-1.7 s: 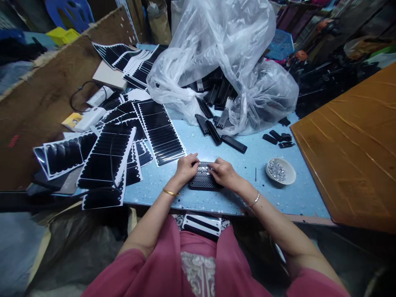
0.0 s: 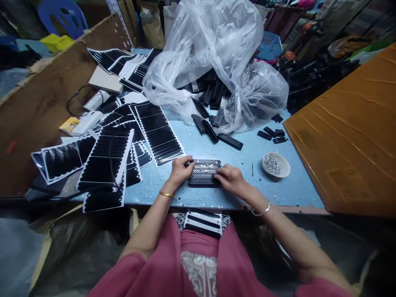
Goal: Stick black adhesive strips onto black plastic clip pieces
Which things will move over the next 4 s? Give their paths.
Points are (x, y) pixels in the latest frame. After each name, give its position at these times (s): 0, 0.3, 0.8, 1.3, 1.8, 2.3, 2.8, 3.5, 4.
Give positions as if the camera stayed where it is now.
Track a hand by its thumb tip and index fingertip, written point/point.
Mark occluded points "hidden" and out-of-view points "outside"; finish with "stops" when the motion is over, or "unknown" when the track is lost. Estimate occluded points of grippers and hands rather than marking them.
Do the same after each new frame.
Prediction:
left hand: (193, 163)/(195, 160) (192, 163)/(194, 160) (191, 162)/(194, 159) (189, 166)/(195, 161) (189, 170)/(198, 162) (190, 168)/(196, 162) (190, 169)/(195, 161) (186, 170)/(195, 162) (180, 169)/(191, 161)
right hand: (217, 174)/(216, 175) (206, 172)/(206, 177) (275, 163)/(273, 164) (243, 171)/(237, 165) (226, 173)/(216, 164) (225, 171)/(218, 162) stops

